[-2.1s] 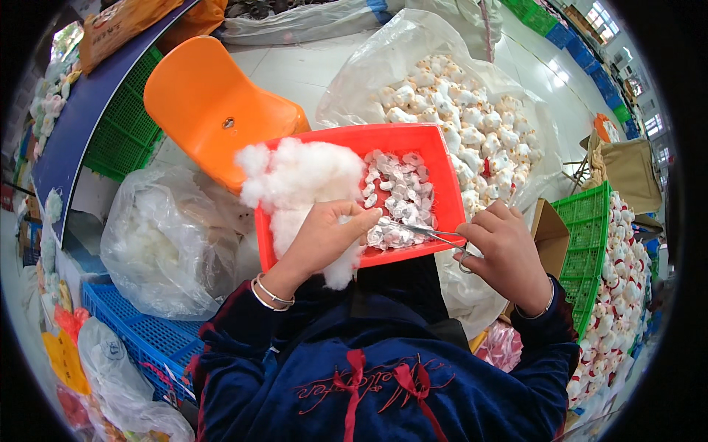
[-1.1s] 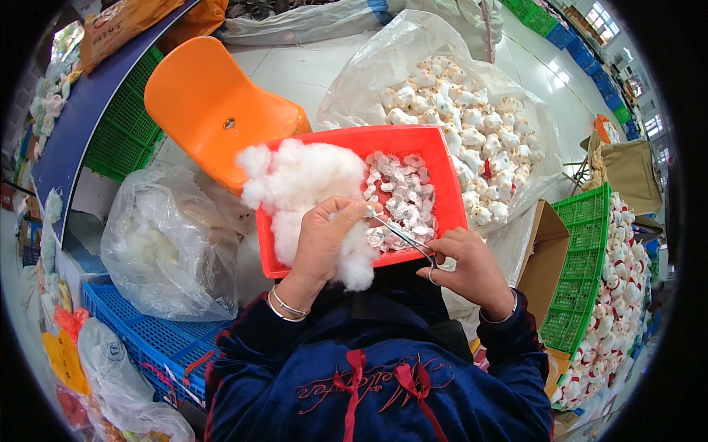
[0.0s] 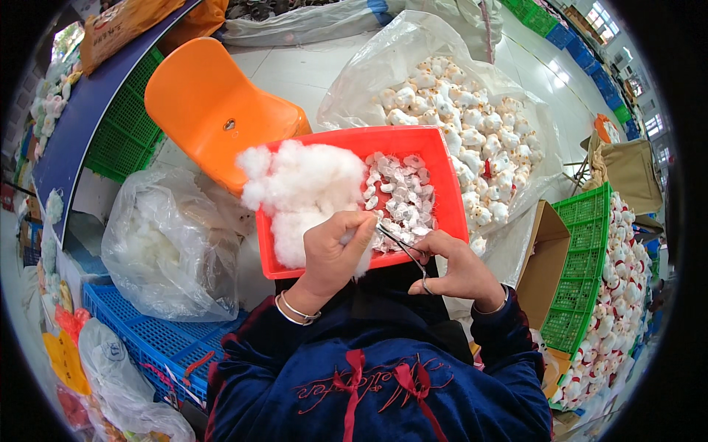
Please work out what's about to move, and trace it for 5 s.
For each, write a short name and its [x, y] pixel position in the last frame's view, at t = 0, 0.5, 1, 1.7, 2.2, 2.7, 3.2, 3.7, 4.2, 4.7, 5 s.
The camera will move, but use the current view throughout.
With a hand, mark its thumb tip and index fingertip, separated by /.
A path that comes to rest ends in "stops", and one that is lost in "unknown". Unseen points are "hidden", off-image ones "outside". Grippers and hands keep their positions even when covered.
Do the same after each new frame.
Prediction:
metal forceps: [403, 244] [408, 257] [439, 244] [436, 257] [433, 253] [428, 250] [422, 255] [434, 255] [431, 258] [433, 256] [433, 262]
small white fabric toy part: [372, 223] [375, 239] hidden hidden [396, 239] [384, 233] [378, 242] [382, 240] [385, 239] [391, 242] [393, 241]
tuft of white stuffing: [358, 256] [347, 279] [313, 252] [349, 270] [350, 271] [360, 255] [342, 272] [338, 264] [352, 274] [357, 272] [347, 266]
left hand: [372, 222]/[368, 217] [384, 245]/[389, 233] [327, 211]/[337, 205] [390, 254]/[405, 241] [387, 243]/[387, 240] [381, 240]/[378, 233] [376, 246]/[374, 241] [360, 233]/[376, 214] [381, 249]/[395, 245] [383, 246]/[390, 245] [364, 237]/[376, 238]
right hand: [410, 292]/[415, 255] [423, 291]/[425, 268] [449, 280]/[456, 262] [449, 284]/[451, 263] [451, 284]/[454, 264] [450, 281]/[454, 262] [444, 285]/[449, 268] [455, 287]/[463, 272] [451, 289]/[457, 272] [452, 285]/[457, 270] [452, 291]/[457, 274]

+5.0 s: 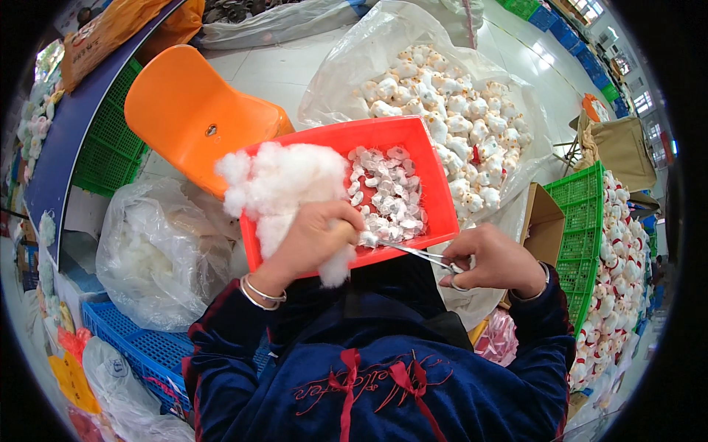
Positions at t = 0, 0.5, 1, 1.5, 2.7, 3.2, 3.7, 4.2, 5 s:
small white fabric toy part: [379, 237] [382, 236] [376, 219] [372, 237] [372, 233] [373, 234] [375, 235] stops
tuft of white stuffing: [335, 265] [335, 269] [340, 266] [345, 262] [342, 277] stops
left hand: [351, 234]/[362, 235] [372, 240]/[384, 234] [377, 228]/[373, 217] [369, 243]/[370, 237] [367, 236]/[385, 233] [367, 238]/[387, 231] [370, 239]/[390, 234] stops
right hand: [445, 284]/[449, 266] [451, 274]/[453, 255] [435, 281]/[448, 273] [439, 291]/[445, 284] [440, 293]/[435, 281] stops

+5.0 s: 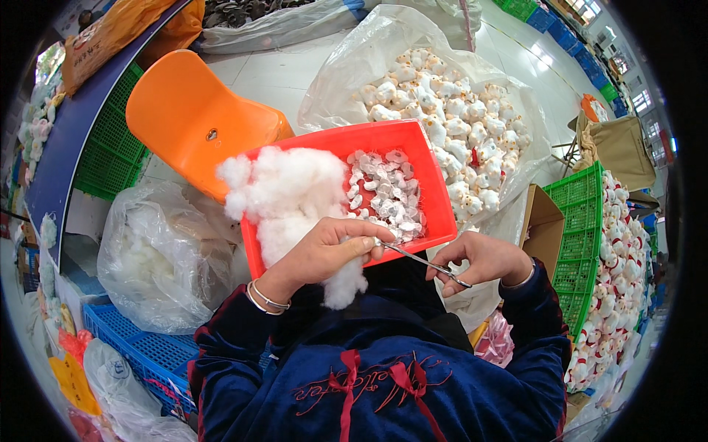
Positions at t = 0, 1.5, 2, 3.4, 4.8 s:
metal forceps: [424, 262] [423, 247] [426, 251] [398, 240] [401, 242]
small white fabric toy part: [378, 241] [370, 226] [372, 231] [357, 215] [361, 231]
tuft of white stuffing: [344, 283] [348, 256] [338, 273] [343, 261] [340, 272]
left hand: [371, 244]/[392, 239] [364, 233]/[366, 222] [365, 239]/[372, 225] [355, 223]/[354, 218] [361, 243]/[364, 235]
right hand: [442, 298]/[431, 280] [443, 277]/[449, 265] [447, 284]/[453, 274] [416, 272]/[430, 260] [422, 269]/[424, 249]

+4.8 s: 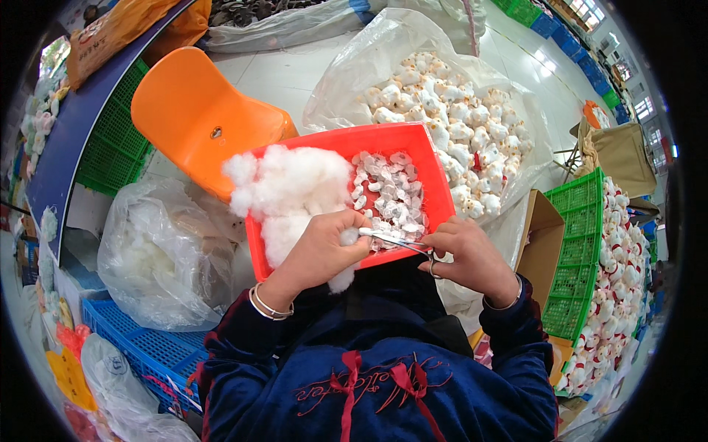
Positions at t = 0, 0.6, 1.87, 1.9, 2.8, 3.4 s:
metal forceps: [404, 243] [393, 248] [384, 244] [384, 244] [408, 253] [399, 222]
small white fabric toy part: [365, 231] [363, 216] [359, 205] [359, 205] [314, 190] [341, 201]
tuft of white stuffing: [343, 272] [345, 264] [358, 264] [358, 264] [342, 234] [353, 217]
left hand: [364, 242]/[368, 235] [356, 218]/[360, 218] [360, 219]/[366, 216] [359, 218]/[365, 216] [301, 183]/[324, 178] [341, 204]/[346, 202]
right hand: [424, 269]/[426, 250] [399, 285]/[406, 266] [380, 284]/[384, 265] [380, 284]/[384, 264] [413, 287]/[407, 253] [417, 263]/[418, 233]

